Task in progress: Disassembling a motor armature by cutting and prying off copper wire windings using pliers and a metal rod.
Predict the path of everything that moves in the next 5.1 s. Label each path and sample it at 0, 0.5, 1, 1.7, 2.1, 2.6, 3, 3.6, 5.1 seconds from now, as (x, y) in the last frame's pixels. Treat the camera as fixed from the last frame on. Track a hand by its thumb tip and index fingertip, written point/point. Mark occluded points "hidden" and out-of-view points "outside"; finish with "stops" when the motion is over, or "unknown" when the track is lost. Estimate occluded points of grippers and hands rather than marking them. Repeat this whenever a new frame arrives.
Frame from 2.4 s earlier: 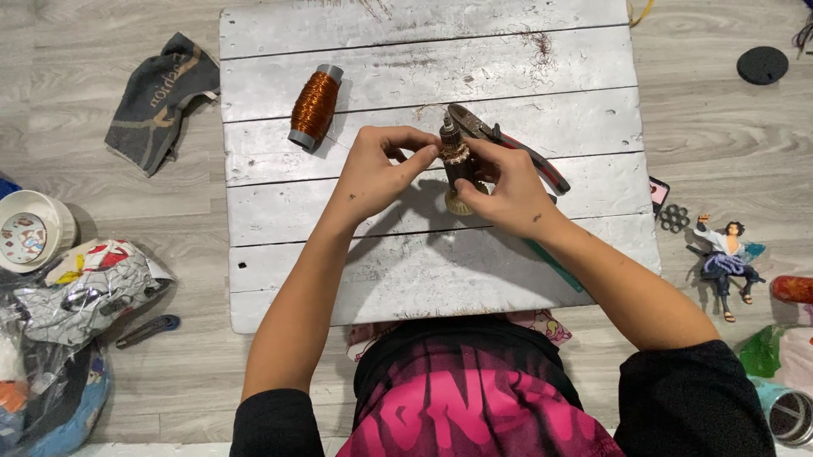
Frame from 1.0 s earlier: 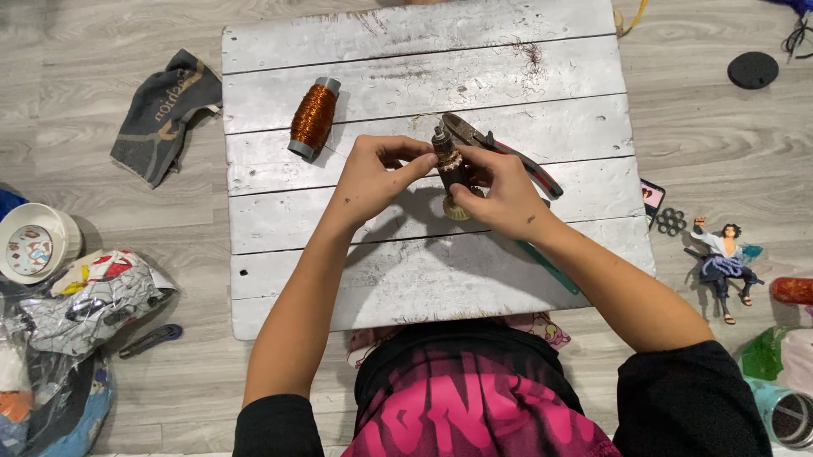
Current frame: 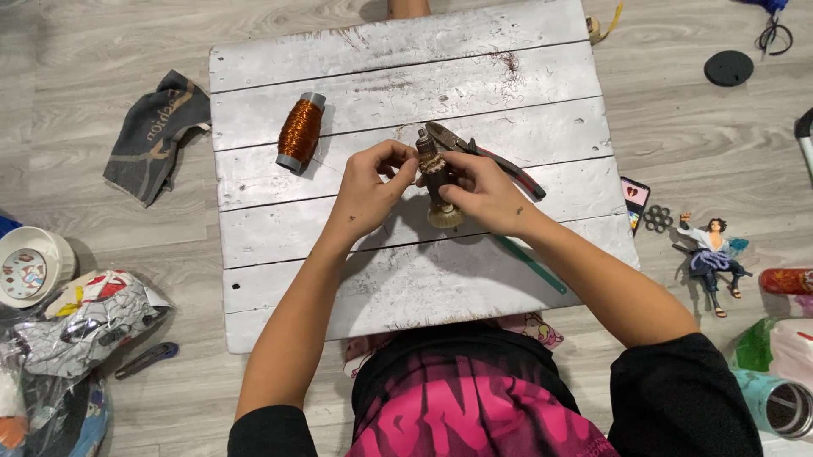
motor armature: (436, 179) (443, 163) (445, 155) (456, 152) (452, 153) (435, 152) stops
left hand: (415, 163)/(420, 164) (414, 155)/(421, 151) (421, 150)/(424, 141) (432, 140)/(437, 140) (469, 180)/(462, 108) (454, 168)/(440, 116) (450, 168)/(440, 115) (446, 167)/(439, 114) (449, 163)/(443, 107)
right hand: (438, 193)/(426, 165) (446, 182)/(433, 151) (447, 177)/(432, 140) (438, 166)/(438, 133) (443, 160)/(443, 145) (443, 151)/(445, 128) (449, 144)/(446, 133) (456, 135)/(452, 134) (458, 136)/(454, 138)

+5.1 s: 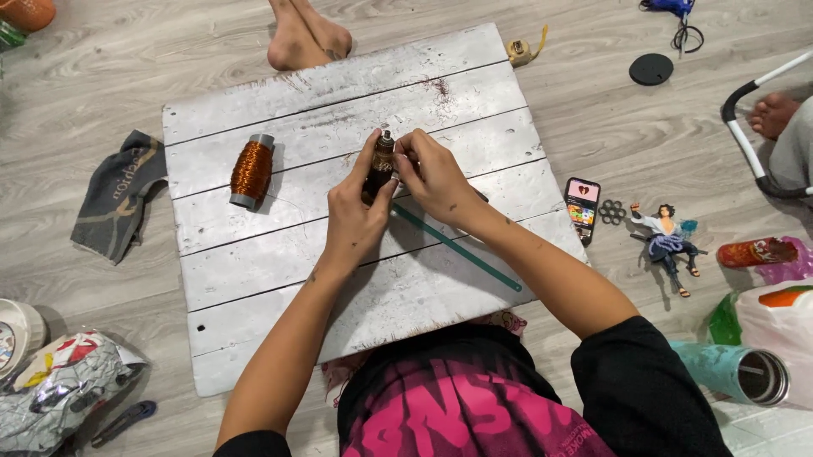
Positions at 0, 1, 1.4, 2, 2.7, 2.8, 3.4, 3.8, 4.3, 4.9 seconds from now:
left hand: (395, 181)/(378, 128) (390, 183)/(368, 130) (398, 186)/(378, 130) (385, 182)/(371, 137) (395, 186)/(371, 127) (395, 193)/(373, 131) (406, 191)/(393, 139) stops
right hand: (400, 157)/(398, 159) (393, 164)/(407, 142) (395, 160)/(398, 133) (401, 163)/(394, 133) (400, 161)/(397, 131) (400, 170)/(396, 142) (409, 172)/(399, 106) (412, 169)/(408, 92) (408, 165)/(403, 95) (410, 169)/(391, 100)

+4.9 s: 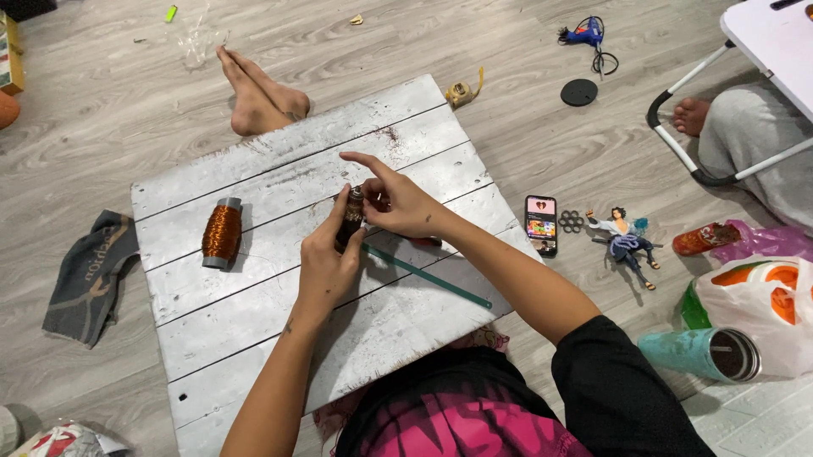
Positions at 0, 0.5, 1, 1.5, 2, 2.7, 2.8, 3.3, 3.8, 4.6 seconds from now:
motor armature: (351, 218) (354, 214) (319, 207) (334, 215) (345, 214) (344, 209) (333, 209) (311, 214) (306, 225) (310, 224)
red and black cutting pliers: (426, 241) (426, 241) (426, 241) (426, 241) (426, 241) (426, 241) (426, 241) (387, 221) (377, 199) (367, 214)
left hand: (363, 233)/(348, 186) (361, 228)/(348, 182) (331, 220)/(303, 176) (347, 223)/(317, 176) (357, 225)/(338, 180) (352, 222)/(334, 179) (346, 221)/(325, 179) (305, 205)/(297, 177) (311, 228)/(290, 192) (323, 232)/(294, 188)
right hand: (368, 210)/(342, 154) (370, 209)/(356, 137) (380, 203)/(377, 125) (373, 188)/(363, 183) (359, 204)/(358, 199) (358, 203)/(358, 203) (361, 205)/(364, 204) (391, 243)/(406, 216) (380, 216)/(385, 191) (392, 225)/(350, 182)

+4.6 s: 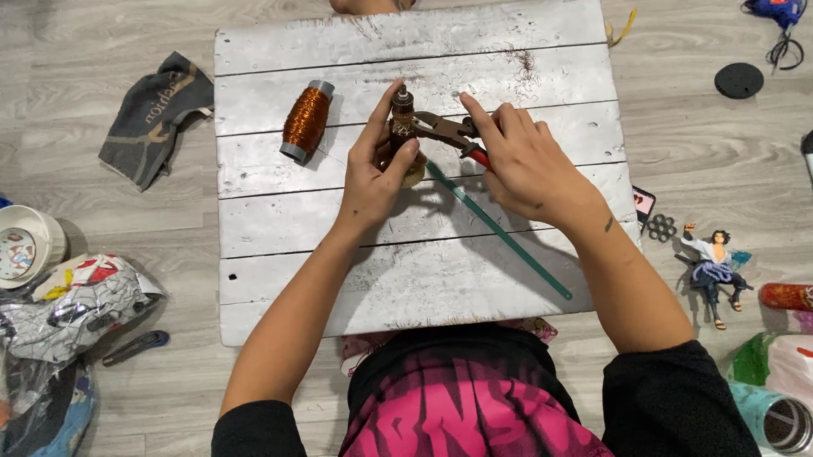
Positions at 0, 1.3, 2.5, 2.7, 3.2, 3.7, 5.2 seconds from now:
left hand: (414, 150)/(398, 81) (416, 142)/(391, 81) (421, 139)/(387, 76) (411, 139)/(384, 79) (412, 139)/(384, 79) (418, 144)/(393, 78) (424, 144)/(414, 88)
right hand: (494, 164)/(467, 93) (477, 174)/(473, 150) (486, 151)/(486, 126) (498, 148)/(497, 105) (483, 173)/(479, 116) (485, 172)/(480, 133) (489, 186)/(481, 143)

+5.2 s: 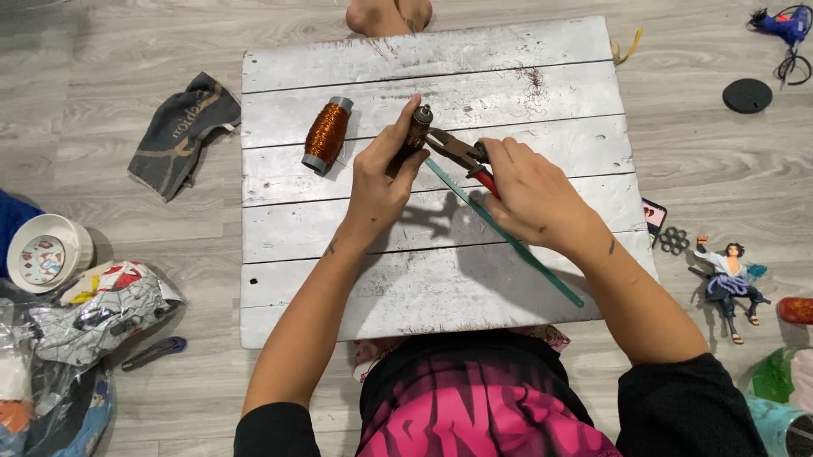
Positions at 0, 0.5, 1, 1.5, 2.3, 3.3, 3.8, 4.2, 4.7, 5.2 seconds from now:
motor armature: (412, 142) (411, 137) (410, 137) (406, 133) (399, 139) (447, 155) (456, 147) (455, 147) (454, 152) (449, 153)
red and black cutting pliers: (475, 161) (473, 165) (475, 155) (474, 155) (485, 171) (542, 194) stops
left hand: (429, 150)/(418, 97) (428, 145)/(415, 95) (427, 148)/(415, 92) (424, 148)/(405, 92) (397, 140)/(398, 110) (440, 149)/(422, 121) (447, 149)/(440, 128) (439, 145)/(437, 133) (435, 147)/(436, 142) (429, 149)/(430, 153)
right hand: (492, 190)/(484, 150) (490, 191)/(486, 162) (492, 176)/(491, 146) (485, 168)/(488, 154) (502, 192)/(494, 143) (446, 167)/(437, 131) (454, 158)/(450, 123) (447, 157)/(449, 128) (443, 163)/(449, 131) (440, 167)/(448, 135)

